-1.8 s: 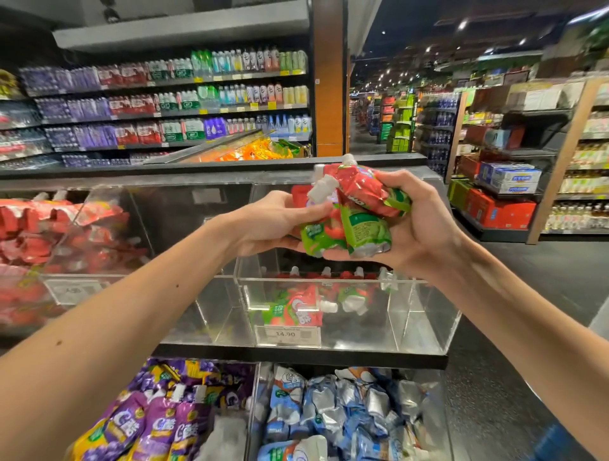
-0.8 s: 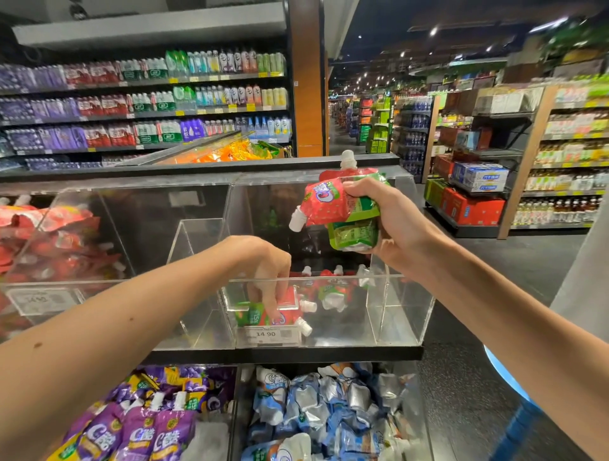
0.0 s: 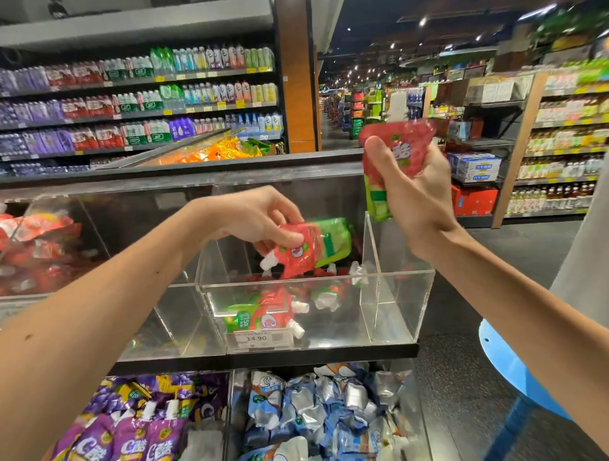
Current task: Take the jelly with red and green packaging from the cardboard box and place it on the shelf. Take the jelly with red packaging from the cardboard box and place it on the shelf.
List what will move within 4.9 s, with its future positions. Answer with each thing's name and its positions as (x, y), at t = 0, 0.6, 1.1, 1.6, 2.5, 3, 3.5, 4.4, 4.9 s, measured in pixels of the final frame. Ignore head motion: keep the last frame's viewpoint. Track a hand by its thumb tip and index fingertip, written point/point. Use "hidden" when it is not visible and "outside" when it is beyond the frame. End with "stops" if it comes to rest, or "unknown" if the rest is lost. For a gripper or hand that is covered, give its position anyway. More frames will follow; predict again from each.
red and green jelly pouch: (310, 246) (331, 316) stops
red and green jelly pouch: (393, 163) (369, 182) (333, 211) (276, 251) hidden hidden hidden hidden hidden
left hand: (305, 243)/(303, 240) (335, 306)/(332, 292) (311, 241)/(297, 218) (277, 254)/(270, 250) (259, 227)/(260, 217) outside outside outside outside
right hand: (367, 141)/(379, 142) (354, 167)/(357, 166) (326, 210)/(327, 201) (268, 234)/(278, 246) (272, 249)/(263, 233) outside outside outside outside

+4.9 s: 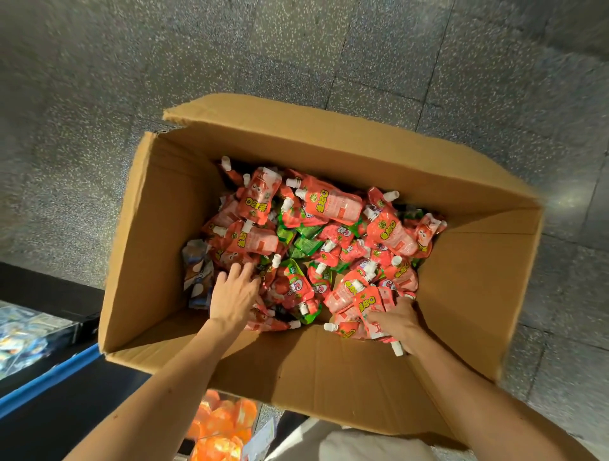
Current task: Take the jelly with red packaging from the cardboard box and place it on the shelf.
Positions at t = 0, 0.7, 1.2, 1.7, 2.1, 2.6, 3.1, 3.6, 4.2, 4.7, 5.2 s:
red jelly pouch: hidden (261, 272) (96, 399) hidden hidden hidden hidden hidden hidden hidden hidden
red jelly pouch: (371, 310) (325, 288) (181, 359) hidden hidden hidden hidden hidden hidden hidden hidden
red jelly pouch: hidden (353, 331) (214, 406) hidden hidden hidden hidden hidden hidden hidden hidden
left hand: (246, 292)/(254, 272) (251, 280)/(250, 287) (103, 421)/(120, 373) unknown
right hand: (368, 320)/(385, 309) (321, 301)/(324, 291) (176, 382)/(161, 368) unknown

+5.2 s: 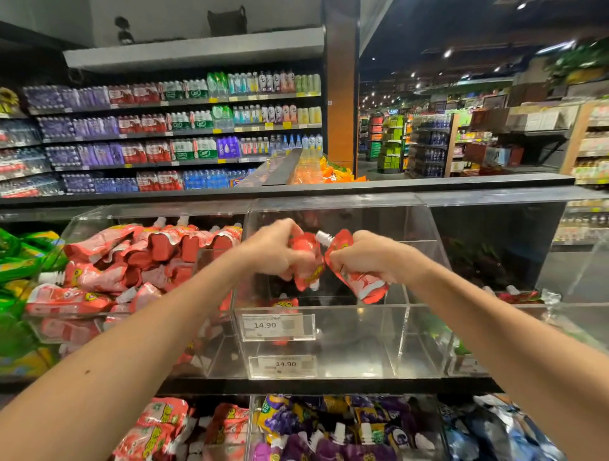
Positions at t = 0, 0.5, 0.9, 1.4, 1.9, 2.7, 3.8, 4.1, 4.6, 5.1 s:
red jelly pouch: (357, 269) (347, 318) (354, 326) (345, 322) stops
red jelly pouch: (306, 260) (319, 305) (312, 314) (309, 326) stops
left hand: (313, 257)/(302, 245) (309, 317)/(317, 307) (301, 318)/(306, 314) (311, 280)/(309, 279) outside unknown
right hand: (331, 268)/(343, 269) (333, 309)/(336, 303) (344, 327)/(345, 318) (324, 276)/(320, 271) outside unknown

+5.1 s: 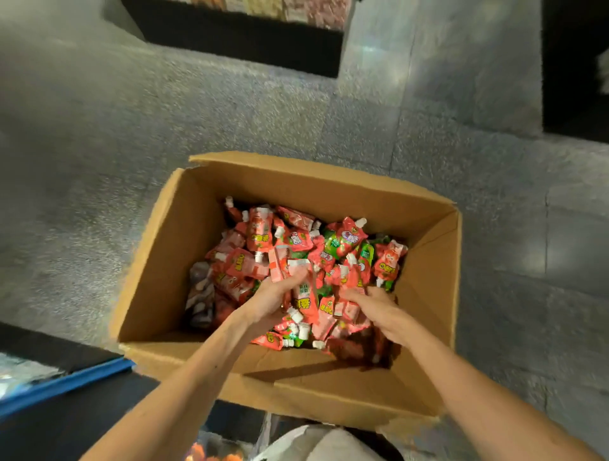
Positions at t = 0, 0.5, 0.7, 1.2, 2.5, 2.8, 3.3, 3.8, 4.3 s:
red jelly pouch: (278, 265) outside hidden hidden hidden hidden hidden hidden hidden
red jelly pouch: (304, 291) outside hidden hidden hidden hidden hidden hidden hidden
bunch of red jelly pouches: (346, 293) outside hidden hidden hidden hidden hidden hidden hidden
left hand: (314, 269)/(319, 276) outside unknown
right hand: (334, 293)/(342, 296) outside unknown

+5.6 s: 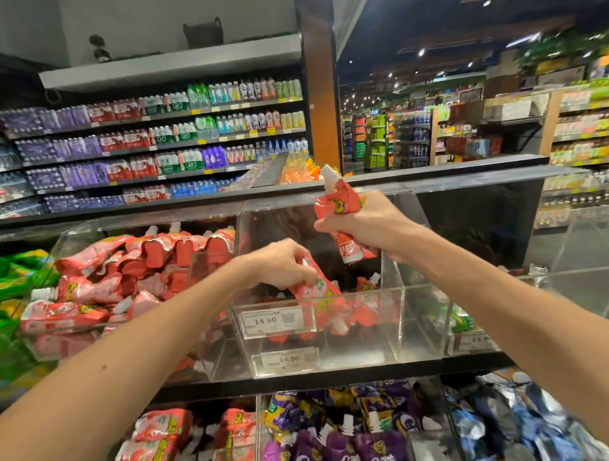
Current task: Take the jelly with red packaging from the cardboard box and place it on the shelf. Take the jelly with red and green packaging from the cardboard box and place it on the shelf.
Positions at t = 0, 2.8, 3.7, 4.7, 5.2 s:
red jelly pouch: (316, 290) (282, 343) hidden hidden hidden
bunch of red jelly pouches: (344, 221) (354, 337) hidden hidden hidden
left hand: (315, 282)/(312, 279) (284, 311)/(277, 311) outside outside outside
right hand: (310, 225)/(329, 226) (340, 315)/(354, 313) unknown

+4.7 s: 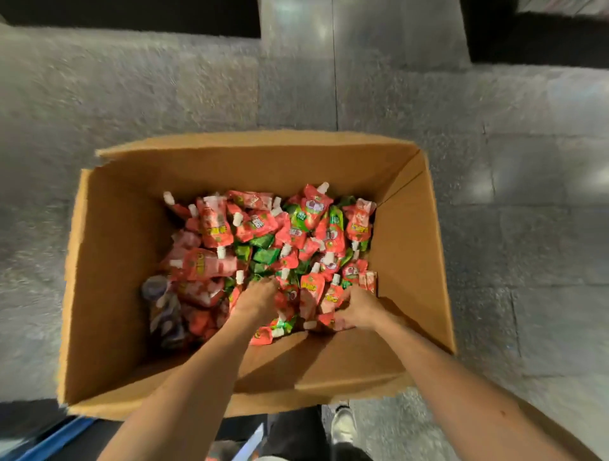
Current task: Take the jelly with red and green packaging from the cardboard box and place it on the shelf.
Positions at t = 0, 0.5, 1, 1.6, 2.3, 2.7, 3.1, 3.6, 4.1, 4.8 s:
red and green jelly pouch: hidden (287, 299) (271, 278) (260, 291) (262, 265) (151, 422) hidden hidden hidden hidden
bunch of red jelly pouches: (322, 295) (320, 298) (311, 297) (303, 298) (321, 260) (241, 299) hidden hidden hidden hidden
left hand: (274, 307)/(278, 282) (271, 303)/(275, 289) (282, 257)/(265, 268) (266, 256)/(251, 273) (270, 253)/(272, 255) (103, 396)/(138, 342) unknown
right hand: (335, 319)/(341, 301) (340, 317)/(334, 316) (310, 285)/(317, 284) (301, 299)/(307, 298) (310, 259)/(314, 250) (198, 322)/(193, 318) unknown

